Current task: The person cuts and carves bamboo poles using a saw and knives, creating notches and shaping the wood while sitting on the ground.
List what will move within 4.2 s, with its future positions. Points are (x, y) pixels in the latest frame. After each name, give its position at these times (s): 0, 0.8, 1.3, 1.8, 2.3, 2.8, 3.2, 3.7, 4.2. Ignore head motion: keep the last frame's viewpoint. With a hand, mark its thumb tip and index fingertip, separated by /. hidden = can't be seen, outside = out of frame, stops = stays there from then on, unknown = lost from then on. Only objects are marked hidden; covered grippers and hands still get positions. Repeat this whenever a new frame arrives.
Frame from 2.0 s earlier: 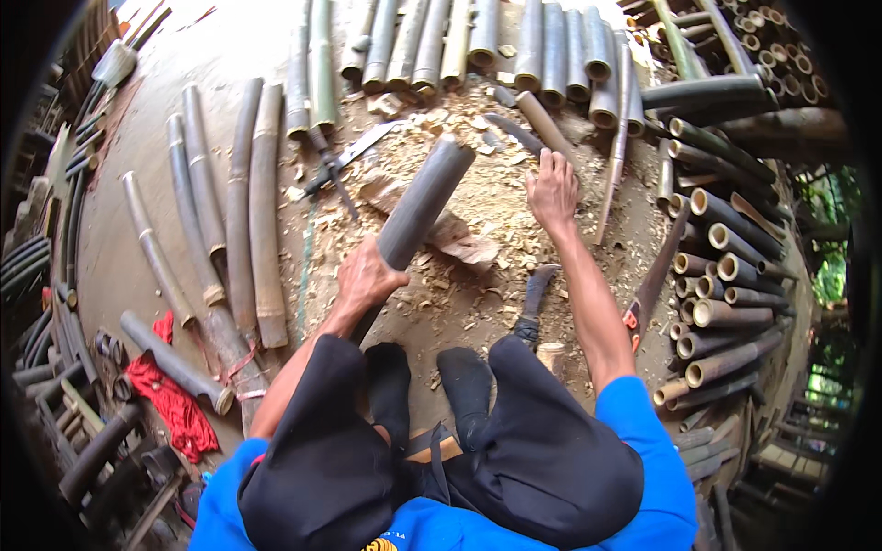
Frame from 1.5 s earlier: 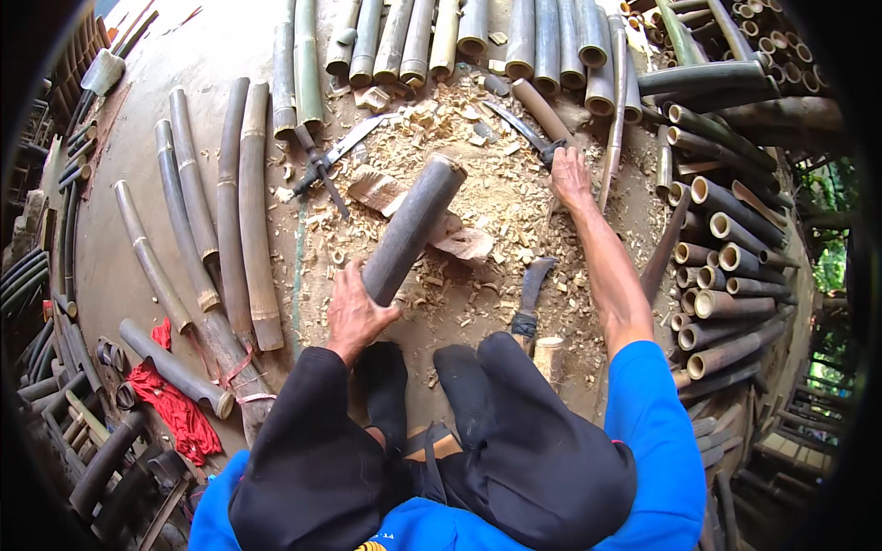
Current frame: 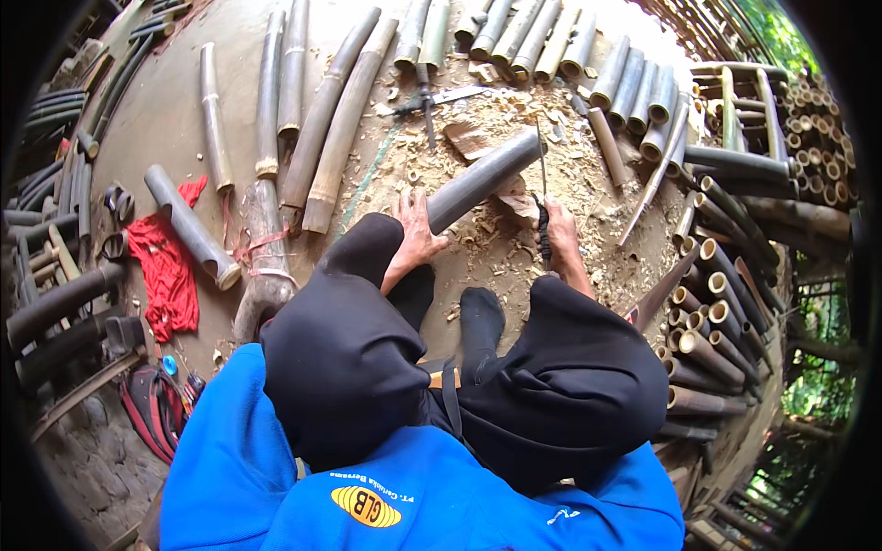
thick dark bamboo pole: (431, 216) (447, 222) (447, 209) (449, 183) (449, 184) (464, 199) (468, 195) stops
machete with black wrapped handle: (543, 190) (561, 161) (568, 194) (566, 202) (552, 218) (575, 212) (555, 174) (589, 173) (610, 178)
wooden chopping block: (496, 176) (496, 176) (496, 176) (504, 180) (542, 179) (554, 163) (571, 159) stops
left hand: (444, 238)/(424, 205) (440, 246)/(425, 216) (445, 227)/(433, 202) (459, 203)/(448, 171) (474, 200)/(465, 169) (467, 217)/(456, 187) (462, 214)/(452, 189) (463, 214)/(454, 190) (468, 219)/(458, 192)
right hand: (546, 199)/(544, 210) (552, 188)/(563, 196) (563, 184)/(569, 202) (526, 225)/(549, 212) (542, 224)/(567, 228) (556, 227)/(575, 226) (566, 203)/(571, 211) (578, 194)/(584, 209) (606, 191)/(600, 217)

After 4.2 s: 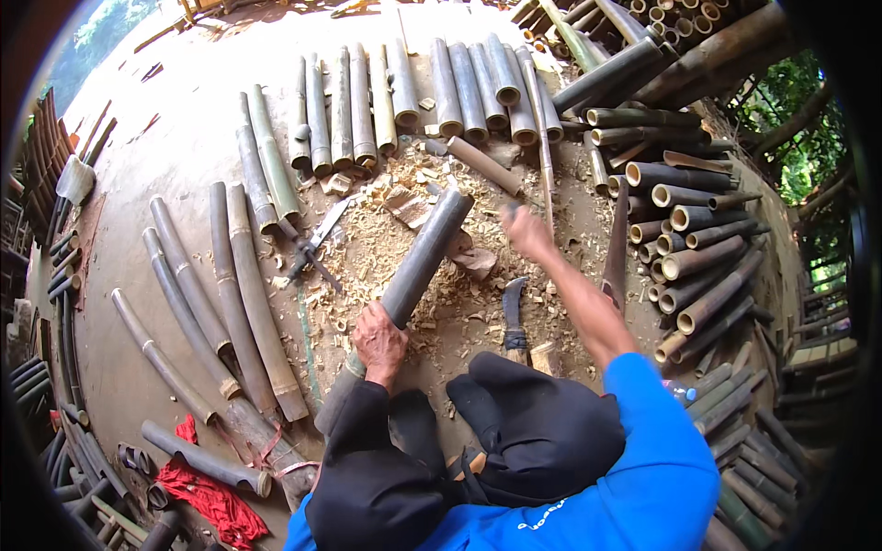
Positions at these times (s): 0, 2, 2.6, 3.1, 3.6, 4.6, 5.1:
thick dark bamboo pole: (394, 309) (378, 314) stops
machete with black wrapped handle: (493, 201) (469, 223) (485, 216) (492, 218) (479, 216) (501, 206) (493, 218)
left hand: (402, 327)/(378, 313) (390, 332)/(367, 308) (390, 335)/(365, 302) (390, 335)/(370, 303) (382, 337)/(360, 306) stops
right hand: (498, 215)/(510, 239) (491, 227)/(497, 239) (475, 236)/(492, 248) (494, 225)/(503, 238) (475, 238)/(490, 246) (502, 217)/(506, 233) (488, 226)/(494, 235)

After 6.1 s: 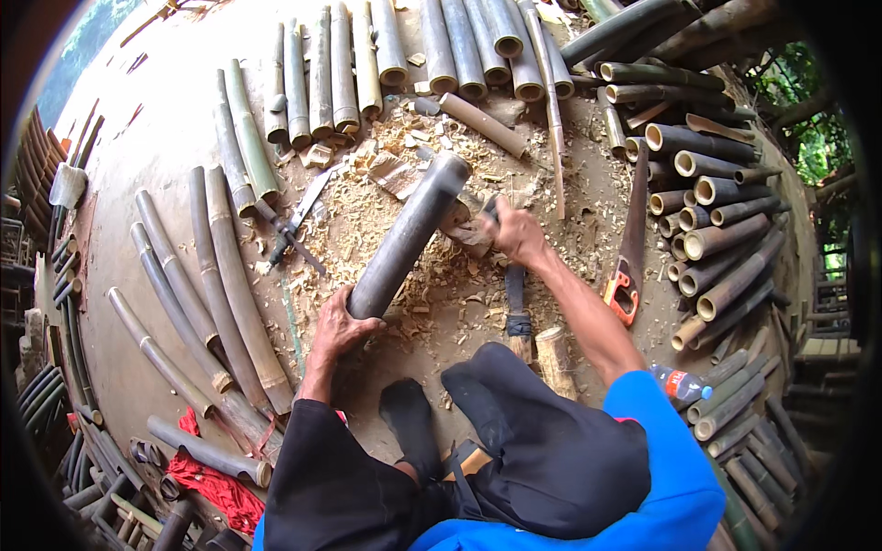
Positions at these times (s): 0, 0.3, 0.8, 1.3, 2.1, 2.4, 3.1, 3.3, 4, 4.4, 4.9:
thick dark bamboo pole: (368, 299) (378, 297) (370, 305) (370, 305) (370, 305) (370, 305) (338, 295) (305, 326) (308, 323) (307, 326) (312, 331)
machete with black wrapped handle: (471, 196) (484, 194) (478, 182) (480, 180) (477, 186) (477, 190) (471, 195) stops
wooden chopping block: (431, 204) (431, 204) (431, 204) (431, 204) (431, 204) (431, 204) (422, 218) (414, 271) (414, 268) (411, 275) (415, 285)
long tan bamboo pole: (236, 292) (236, 292) (236, 292) (239, 275) (227, 219) stops
long dark brown bamboo pole: (214, 289) (214, 289) (214, 289) (213, 274) (205, 220) stops
medium grey-green bamboo pole: (174, 269) (174, 269) (174, 269) (174, 269) (167, 278) (150, 287) (154, 280) stops
slim blue-grey bamboo pole: (170, 310) (170, 310) (170, 310) (170, 310) (157, 301) (141, 307) (153, 319) stops
left hand: (380, 325)/(357, 293) (386, 322)/(367, 292) (305, 338)/(258, 327) (283, 355)/(223, 332) (215, 337)/(175, 355) (182, 356)/(165, 373) (343, 314)/(334, 274) (296, 349)/(296, 314) (358, 326)/(353, 295) (356, 329)/(347, 298) (347, 341)/(339, 307)
right hand: (486, 207)/(498, 219) (493, 210)/(505, 215) (511, 209)/(524, 196) (514, 206)/(525, 192) (510, 206)/(521, 201) (508, 206)/(520, 202) (453, 269)/(470, 256) (433, 339)/(454, 309) (439, 333)/(455, 299) (434, 339)/(449, 300) (467, 295)/(483, 274)

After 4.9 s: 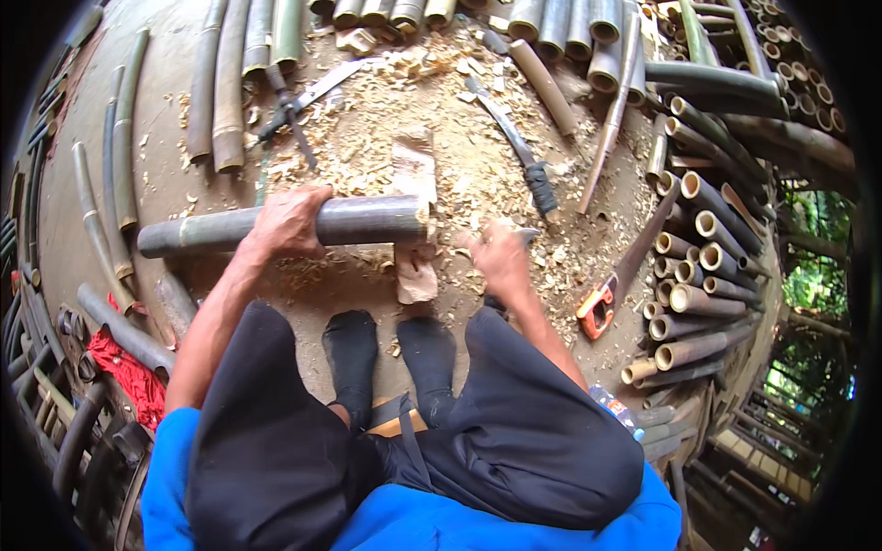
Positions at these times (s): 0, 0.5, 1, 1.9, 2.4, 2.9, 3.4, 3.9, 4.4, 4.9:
machete with black wrapped handle: (521, 149) (533, 154) (461, 211) (433, 198) (457, 217) (462, 206) (433, 192) (446, 198) (441, 194) (445, 186)
left hand: (317, 249)/(322, 208) (313, 248)/(321, 207) (322, 243)/(330, 196) (331, 243)/(333, 207) (339, 247)/(343, 209) (334, 243)/(339, 202) (333, 244)/(336, 207) (342, 238)/(343, 204) (340, 238)/(340, 206) (331, 232)/(337, 202)
right hand: (460, 245)/(482, 230) (524, 181)/(531, 177) (450, 262)/(467, 231) (449, 243)/(464, 213) (466, 249)/(478, 228) (472, 244)/(484, 227) (450, 256)/(467, 230) (454, 247)/(471, 224) stops

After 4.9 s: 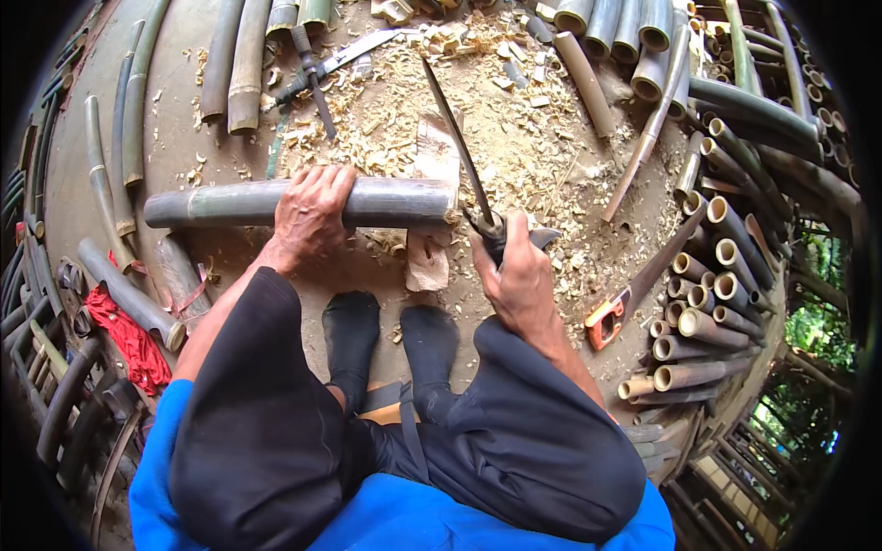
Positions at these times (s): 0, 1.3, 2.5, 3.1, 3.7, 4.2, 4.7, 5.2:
machete with black wrapped handle: (473, 179) (462, 189) (464, 183) (470, 171) (464, 182) (484, 200) (472, 180) (470, 163)
left hand: (341, 207)/(352, 176) (335, 229)/(341, 185) (336, 213)/(347, 175) (332, 205)/(337, 170) (337, 230)/(337, 186) (335, 235)/(340, 187) (332, 216)/(334, 178) (324, 208)/(337, 174)
right hand: (476, 241)/(498, 220) (472, 240)/(493, 224) (478, 240)/(497, 216) (471, 236)/(493, 222) (483, 241)/(501, 212) (494, 238)/(514, 217) (485, 242)/(501, 223) (466, 237)/(495, 212)

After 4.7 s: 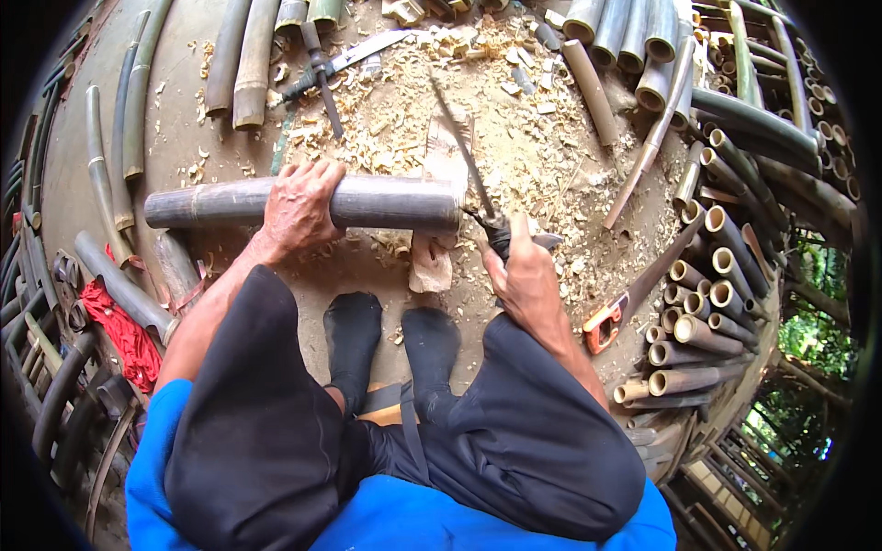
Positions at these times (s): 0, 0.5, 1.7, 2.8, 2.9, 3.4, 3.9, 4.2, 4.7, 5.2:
machete with black wrapped handle: (477, 183) (478, 168) (468, 170) (469, 185) (465, 178) (473, 177) (492, 201) (476, 200) (497, 210) (466, 186)
left hand: (335, 216)/(338, 177) (327, 208)/(341, 174) (330, 223)/(334, 179) (333, 198)/(339, 168) (332, 203)/(336, 169) (338, 208)/(335, 169) (332, 226)/(337, 175) (330, 222)/(333, 177) (335, 219)/(336, 179) (328, 218)/(332, 182)

